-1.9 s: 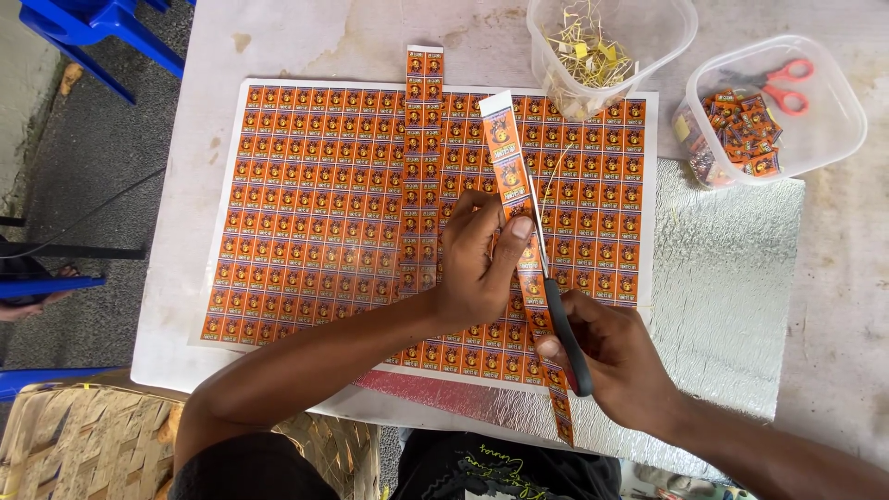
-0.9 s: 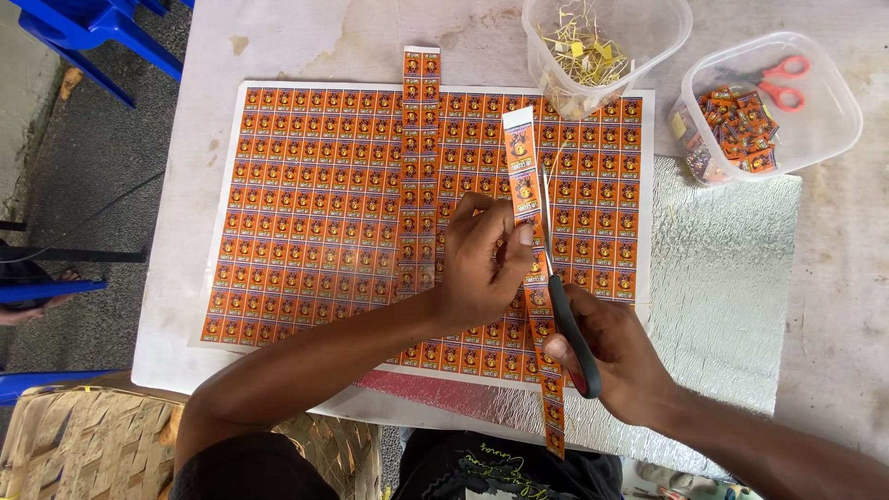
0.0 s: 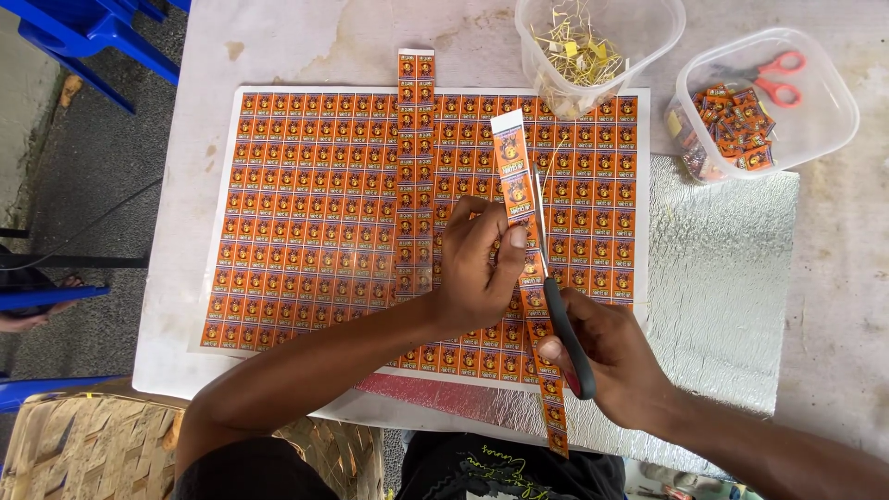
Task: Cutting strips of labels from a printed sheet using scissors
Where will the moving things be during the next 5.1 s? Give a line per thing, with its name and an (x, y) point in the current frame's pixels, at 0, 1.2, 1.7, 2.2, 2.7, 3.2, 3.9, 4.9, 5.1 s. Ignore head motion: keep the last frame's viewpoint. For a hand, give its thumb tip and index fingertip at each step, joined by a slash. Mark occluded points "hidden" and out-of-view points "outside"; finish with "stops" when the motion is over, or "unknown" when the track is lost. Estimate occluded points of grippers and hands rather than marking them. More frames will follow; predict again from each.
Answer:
single-column orange label strip: (532, 283) (533, 286) (536, 288) (534, 286) (530, 286) (529, 304) stops
left hand: (518, 235)/(510, 257) (521, 239)/(516, 260) (522, 240)/(524, 255) (522, 239)/(530, 246) (501, 221)/(498, 244) (513, 227)/(495, 246) (512, 224)/(506, 249) (521, 232)/(504, 257) (521, 231)/(504, 255)

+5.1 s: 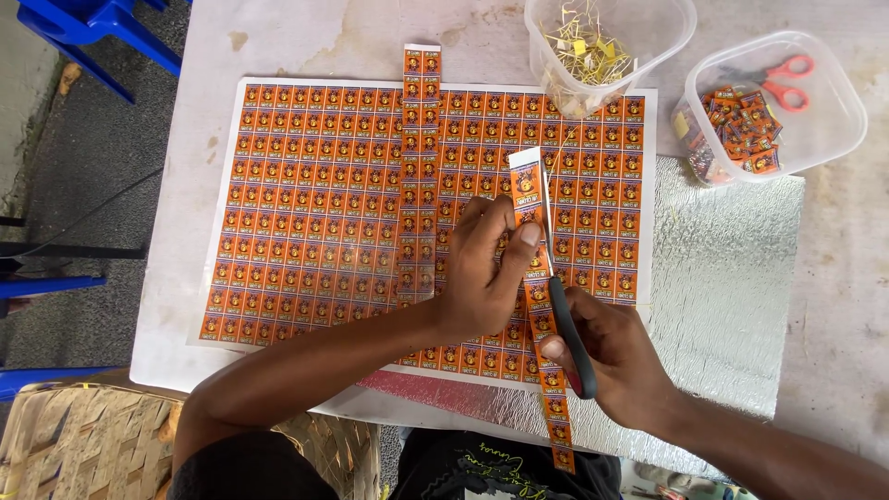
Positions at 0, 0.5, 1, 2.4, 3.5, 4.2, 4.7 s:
single-column orange label strip: (539, 306) (539, 304) (540, 305) (539, 319) (543, 319) (536, 317) (545, 328)
left hand: (529, 229)/(510, 253) (527, 228)/(515, 253) (533, 234)/(531, 250) (531, 229)/(520, 261) (535, 233)/(519, 263) (517, 211)/(503, 241) (526, 222)/(509, 248)

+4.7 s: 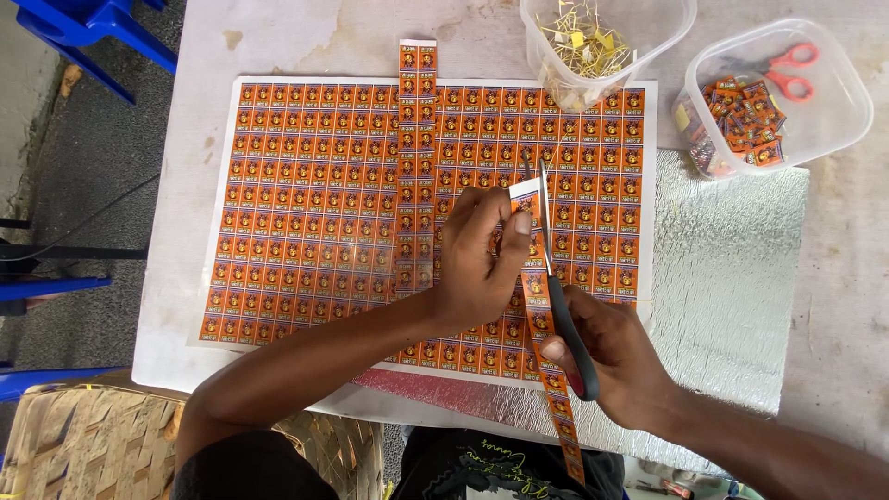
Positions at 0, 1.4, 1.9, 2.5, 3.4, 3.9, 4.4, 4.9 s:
black-handled scissors: (553, 281) (556, 278) (554, 277) (555, 276) (559, 274) (560, 269) (574, 255) (604, 229)
single-column orange label strip: (542, 326) (546, 328) (544, 330) (546, 329) (548, 332) (551, 334) (569, 350) (556, 316)
left hand: (521, 219)/(505, 246) (526, 226)/(508, 253) (526, 225)/(507, 253) (528, 229)/(508, 257) (531, 233)/(511, 258) (535, 233)/(515, 262) (554, 243)/(551, 258) (576, 235)/(575, 230)
right hand: (541, 342)/(560, 346) (541, 342)/(566, 344) (540, 343)/(565, 344) (541, 339)/(567, 344) (542, 338)/(567, 341) (544, 334)/(571, 338) (573, 306)/(569, 317) (597, 297)/(563, 288)

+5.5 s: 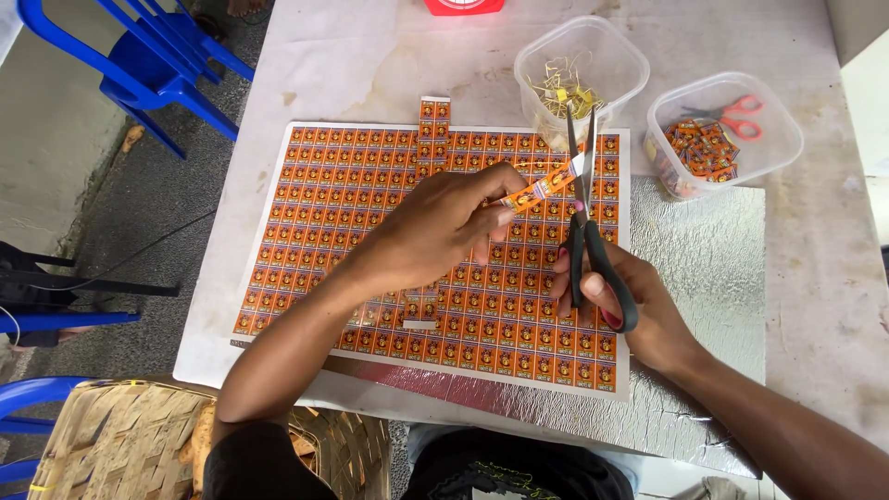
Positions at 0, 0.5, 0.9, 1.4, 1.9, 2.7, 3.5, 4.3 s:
black-handled scissors: (583, 222) (559, 245) (554, 251) stops
single-column orange label strip: (508, 207) (495, 201) (491, 200) (485, 198) (487, 197) (492, 197) (492, 193) (493, 189)
left hand: (498, 215)/(523, 200) (520, 206)/(519, 209) (520, 203)/(518, 208) (511, 192)/(507, 205) (516, 191)/(512, 203) (518, 190)/(514, 203) stops
right hand: (583, 282)/(552, 275) (558, 300)/(540, 293) (555, 304)/(536, 294) (556, 309)/(545, 301) (553, 307)/(545, 300) (553, 307)/(547, 306) (546, 308)/(548, 305) (546, 306)/(548, 305)

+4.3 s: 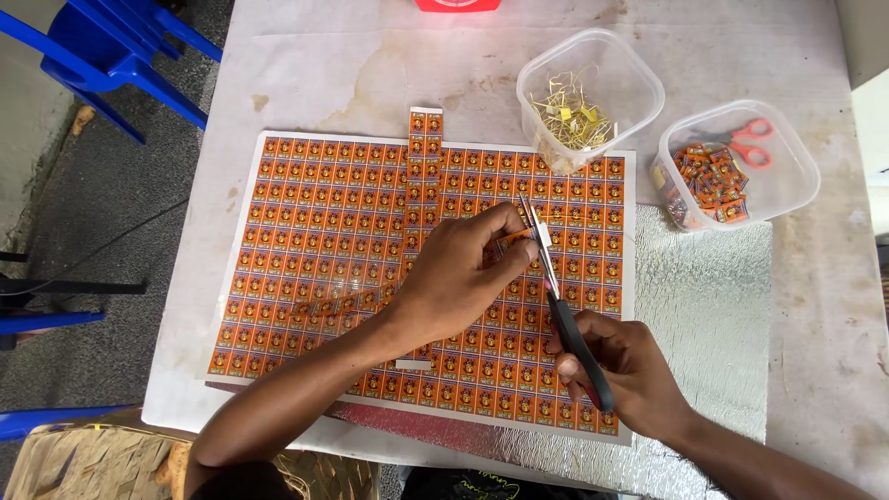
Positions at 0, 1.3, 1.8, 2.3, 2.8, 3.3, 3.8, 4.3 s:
black-handled scissors: (556, 299) (556, 299) (560, 294) (659, 259) (652, 218) (680, 207) (743, 201) (659, 207)
single-column orange label strip: (500, 243) (501, 244) (508, 251) (545, 272) (566, 283) (547, 271) (516, 223) (459, 281)
left hand: (535, 248)/(515, 261) (535, 248)/(517, 261) (542, 256)/(529, 271) (552, 283)/(545, 294) (558, 290)/(539, 303) (527, 279)/(518, 284) (593, 362)/(564, 367) (540, 291)/(539, 305)
right hand: (555, 367)/(554, 358) (552, 363)/(563, 362) (553, 360)/(565, 360) (587, 326)/(607, 291) (589, 299)/(610, 270) (598, 268)/(628, 249) (641, 252)/(665, 239) (586, 284)/(602, 264)

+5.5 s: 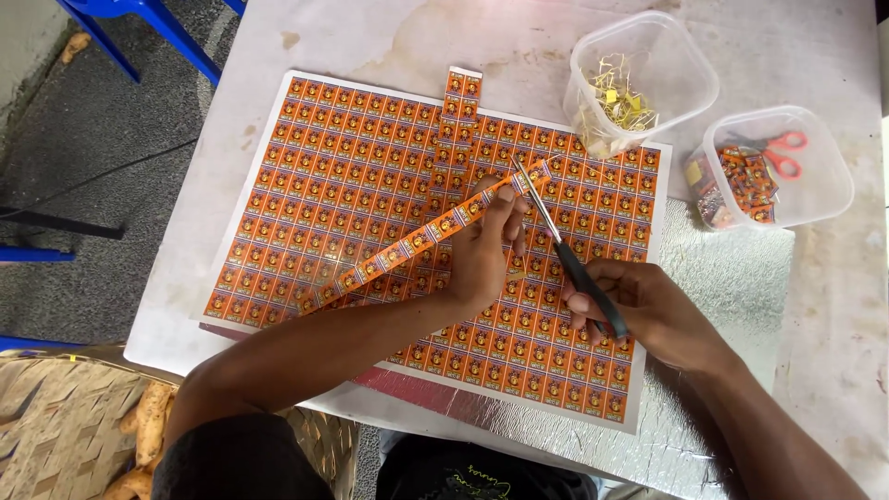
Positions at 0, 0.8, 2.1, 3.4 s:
black-handled scissors: (560, 244) (555, 252) (576, 255) (576, 258)
single-column orange label strip: (424, 237) (438, 236) (477, 207) (473, 207)
left hand: (506, 197)/(528, 217) (521, 198)/(522, 212) (566, 181)/(564, 193) (562, 182)/(561, 198)
right hand: (567, 301)/(563, 303) (564, 311)/(554, 317) (564, 315)/(560, 320) (570, 316)/(564, 324)

